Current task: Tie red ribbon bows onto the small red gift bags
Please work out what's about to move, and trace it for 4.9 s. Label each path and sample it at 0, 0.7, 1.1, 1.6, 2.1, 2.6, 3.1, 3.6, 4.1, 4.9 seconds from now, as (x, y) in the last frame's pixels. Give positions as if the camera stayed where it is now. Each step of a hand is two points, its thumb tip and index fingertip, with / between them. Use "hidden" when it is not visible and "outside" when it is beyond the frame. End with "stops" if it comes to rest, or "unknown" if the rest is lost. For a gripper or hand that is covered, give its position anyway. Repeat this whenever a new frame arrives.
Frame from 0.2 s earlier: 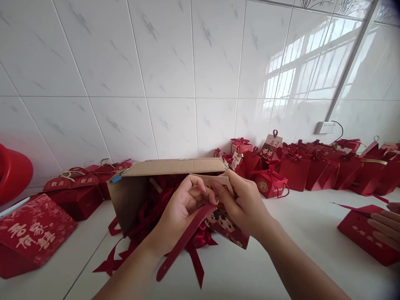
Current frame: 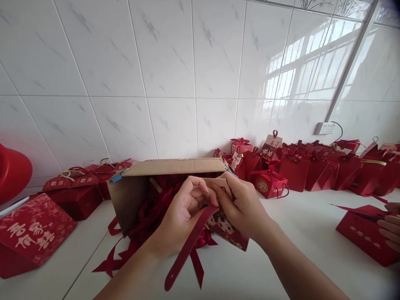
cartoon couple gift bag: (226, 220) (223, 221) (222, 211) (213, 210) (210, 214) (209, 226) (218, 228) (198, 223) (197, 227) (197, 241)
red strap with gold stud: (189, 245) (196, 248) (201, 243) (189, 236) (186, 240) (214, 224) (218, 242) (186, 188) (200, 207) (208, 215)
left hand: (217, 207)/(205, 197) (217, 204)/(199, 202) (199, 203)/(200, 208) (190, 199)/(195, 201) (190, 195)/(185, 197) (197, 191)/(186, 185) (199, 210)/(198, 191) (189, 192)/(179, 164) (189, 196)/(198, 197) (200, 210)/(210, 205)
right hand: (219, 189)/(229, 198) (217, 187)/(227, 197) (220, 186)/(225, 197) (215, 192)/(204, 198) (213, 196)/(202, 199) (205, 200)/(211, 195) (210, 205)/(217, 203) (198, 217)/(206, 217) (205, 230)/(217, 226) (205, 235)/(212, 229)

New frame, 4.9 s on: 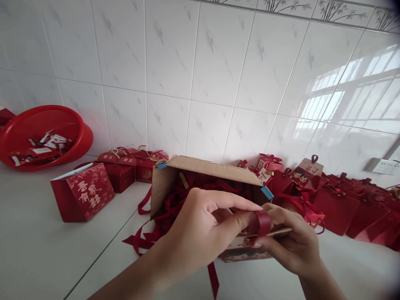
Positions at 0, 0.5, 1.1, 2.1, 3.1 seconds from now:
cartoon couple gift bag: (249, 245) (249, 248) (250, 248) (249, 230) (242, 214)
red strap with gold stud: (262, 223) (270, 231) (272, 229) (288, 233) (273, 219)
left hand: (259, 215)/(268, 213) (266, 225)/(277, 227) (265, 222)/(273, 225) (258, 238)/(256, 218) (236, 206)/(246, 203)
right hand: (253, 241)/(262, 238) (258, 242)/(265, 237) (258, 242)/(264, 237) (265, 235)/(272, 233) (252, 212)/(249, 206)

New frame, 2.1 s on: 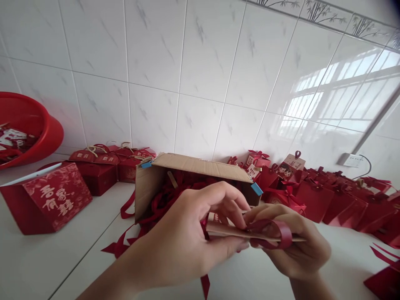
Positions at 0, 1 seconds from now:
cartoon couple gift bag: (241, 233) (234, 216)
red strap with gold stud: (281, 234) (265, 219)
left hand: (251, 243)/(248, 221) (227, 207)/(237, 204)
right hand: (256, 236)/(264, 235) (244, 212)/(241, 207)

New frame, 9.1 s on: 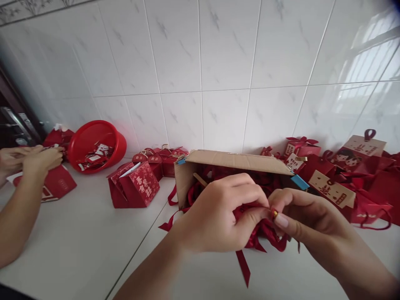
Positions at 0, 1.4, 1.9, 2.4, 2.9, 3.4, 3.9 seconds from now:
red strap with gold stud: (275, 217) (309, 216) (300, 213) (291, 217) (291, 215) (293, 195) (282, 194)
red floral gift bag: (139, 185) hidden (146, 175) (205, 184) (265, 196) (277, 202) (278, 209)
right hand: (272, 217)/(275, 223) (307, 212)/(306, 214) (297, 211)/(298, 213) (285, 214)/(290, 217) (279, 212)/(288, 216) (288, 194)/(293, 197) (280, 193)/(281, 197)

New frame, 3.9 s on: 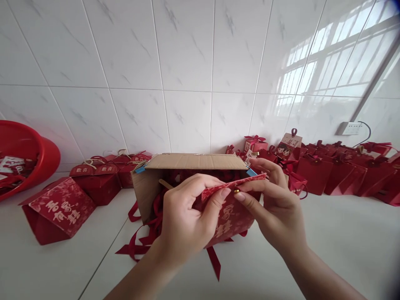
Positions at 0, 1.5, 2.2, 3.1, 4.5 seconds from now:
red strap with gold stud: (238, 193) (223, 187) (278, 195) (268, 222) (270, 240)
red floral gift bag: (230, 210) (208, 206) (243, 229) (229, 233) (222, 229)
left hand: (226, 189)/(231, 192) (211, 183)/(204, 194) (236, 222)/(231, 231) (232, 226)/(231, 241) (235, 222)/(243, 234)
right hand: (236, 192)/(237, 195) (228, 208)/(229, 173) (302, 179)/(339, 177) (249, 220)/(235, 213) (256, 225)/(243, 219)

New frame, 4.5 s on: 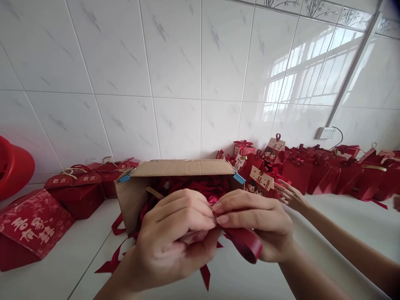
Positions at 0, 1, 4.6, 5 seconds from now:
red strap with gold stud: (246, 242) (221, 223) hidden hidden
red floral gift bag: (200, 235) (212, 228) hidden (271, 186)
red floral gift bag: (31, 228) (31, 228) hidden (210, 220)
left hand: (217, 227)/(221, 239) (208, 211)/(217, 205) unknown
right hand: (236, 229)/(219, 224) (225, 217)/(209, 212) (243, 213)/(235, 186) (217, 191)/(216, 190)

